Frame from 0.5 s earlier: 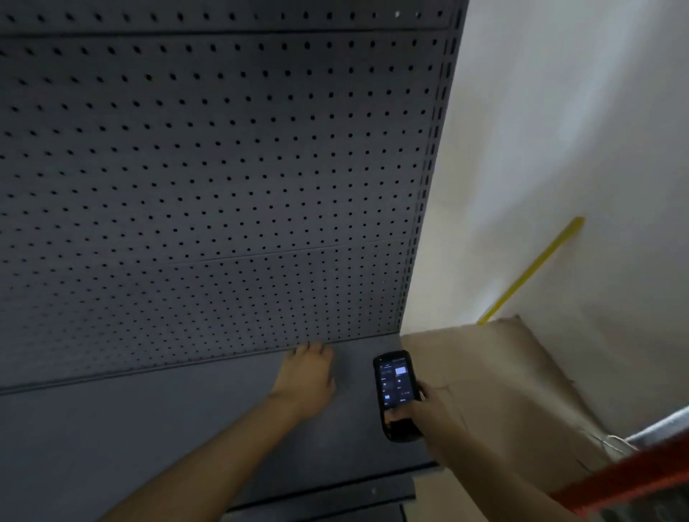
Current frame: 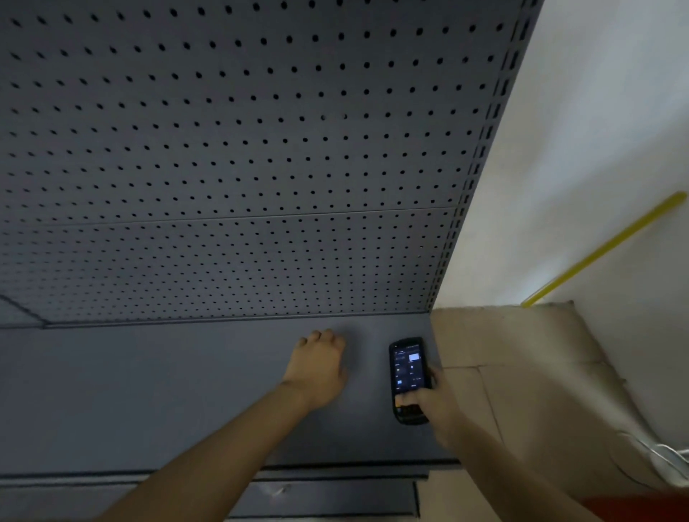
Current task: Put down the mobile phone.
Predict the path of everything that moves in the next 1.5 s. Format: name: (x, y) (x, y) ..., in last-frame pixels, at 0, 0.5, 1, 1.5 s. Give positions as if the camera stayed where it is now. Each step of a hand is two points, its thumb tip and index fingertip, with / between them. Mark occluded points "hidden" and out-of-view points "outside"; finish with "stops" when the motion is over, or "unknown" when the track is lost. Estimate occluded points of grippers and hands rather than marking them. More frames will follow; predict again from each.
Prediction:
left hand: (341, 361)/(336, 341) (346, 354)/(342, 333) (347, 349)/(342, 326) (346, 345)/(343, 320)
right hand: (396, 404)/(404, 367) (427, 374)/(426, 368) (433, 366)/(424, 376) (427, 356)/(429, 361)

